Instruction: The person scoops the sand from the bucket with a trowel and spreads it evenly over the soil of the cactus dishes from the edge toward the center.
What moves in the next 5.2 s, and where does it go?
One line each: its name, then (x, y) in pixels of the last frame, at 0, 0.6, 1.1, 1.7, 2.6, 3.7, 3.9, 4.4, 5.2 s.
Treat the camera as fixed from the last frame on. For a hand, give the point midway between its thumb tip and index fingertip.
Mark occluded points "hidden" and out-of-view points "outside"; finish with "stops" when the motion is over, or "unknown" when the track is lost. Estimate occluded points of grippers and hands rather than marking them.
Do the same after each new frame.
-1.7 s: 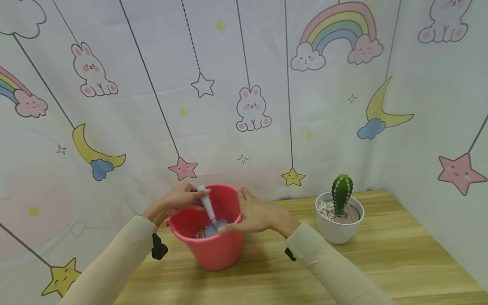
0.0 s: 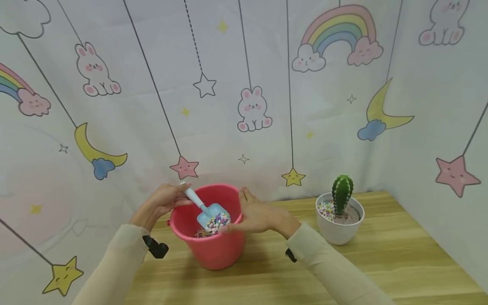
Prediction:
light blue plastic trowel: (205, 209) (200, 202) (197, 203) (199, 203) (220, 199) (251, 191) (257, 191) (271, 190) (288, 187)
left hand: (190, 186) (178, 181) (172, 182) (172, 181) (192, 178) (222, 172) (229, 172) (242, 170) (259, 168)
right hand: (226, 207) (225, 207) (224, 207) (230, 207) (275, 208) (330, 210) (338, 212) (346, 206) (346, 205)

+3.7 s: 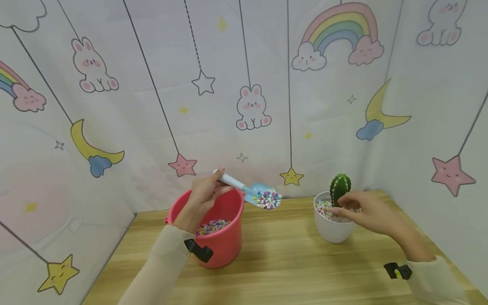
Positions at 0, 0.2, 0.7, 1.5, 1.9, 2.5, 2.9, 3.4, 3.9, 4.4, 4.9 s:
light blue plastic trowel: (249, 190) (256, 190) (270, 188) (286, 185) (294, 187) (297, 192) (297, 195) stops
left hand: (221, 171) (227, 170) (241, 169) (257, 167) (266, 169) (270, 175) (269, 177) (271, 178) stops
right hand: (328, 209) (336, 211) (344, 205) (344, 203) (341, 203) (340, 204) (339, 206) (336, 208) (336, 205) (336, 209) (336, 210)

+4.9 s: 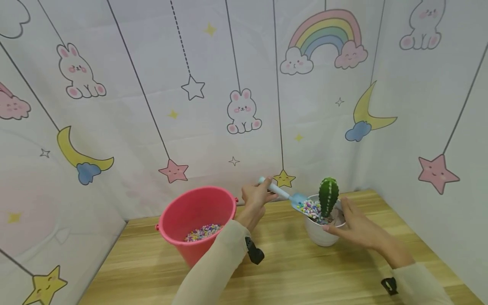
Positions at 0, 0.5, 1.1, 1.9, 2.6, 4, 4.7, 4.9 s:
light blue plastic trowel: (291, 198) (286, 196) (283, 192) (281, 191) (281, 191) (288, 188) (263, 186) (246, 181)
left hand: (265, 179) (261, 177) (259, 174) (258, 172) (259, 171) (268, 167) (237, 158) (222, 154)

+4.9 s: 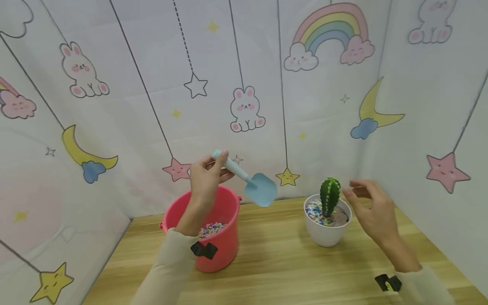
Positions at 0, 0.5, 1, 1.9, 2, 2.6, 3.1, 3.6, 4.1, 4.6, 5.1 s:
light blue plastic trowel: (249, 180) (214, 177) (198, 180) (201, 187) (202, 187) (205, 202) (208, 206) (211, 213) (212, 214) (214, 215) (215, 216)
left hand: (225, 153) (191, 148) (180, 152) (192, 161) (195, 162) (204, 181) (207, 185) (212, 192) stops
right hand: (341, 186) (305, 187) (271, 188) (227, 201) (224, 203) (220, 206) stops

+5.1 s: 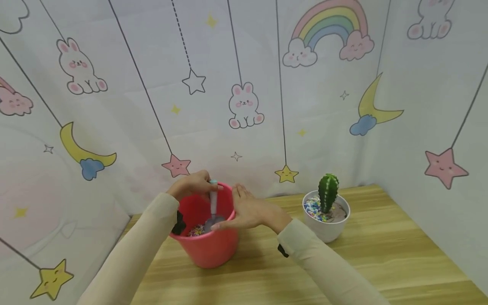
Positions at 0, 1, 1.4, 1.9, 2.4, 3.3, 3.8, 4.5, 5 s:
light blue plastic trowel: (214, 213) (216, 212) (216, 212) (214, 211) (207, 210) (200, 212) (199, 205) (195, 194) (194, 194)
left hand: (215, 192) (212, 189) (213, 189) (209, 188) (198, 186) (181, 190) (174, 186) (165, 180) (163, 178)

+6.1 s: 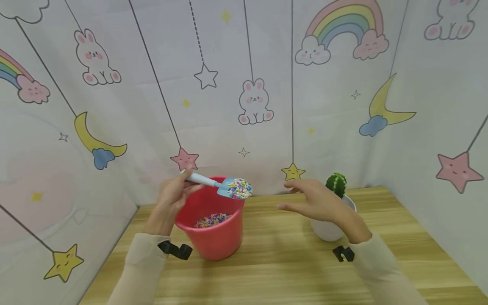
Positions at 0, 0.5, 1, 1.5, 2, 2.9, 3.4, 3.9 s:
light blue plastic trowel: (220, 186) (235, 183) (251, 181) (265, 184) (275, 184) (289, 186) (294, 191) (297, 194)
left hand: (189, 170) (204, 166) (221, 165) (235, 168) (244, 167) (261, 168) (267, 173) (268, 174)
right hand: (276, 196) (312, 192) (338, 193) (348, 192) (340, 196) (332, 200) (333, 201) (335, 205)

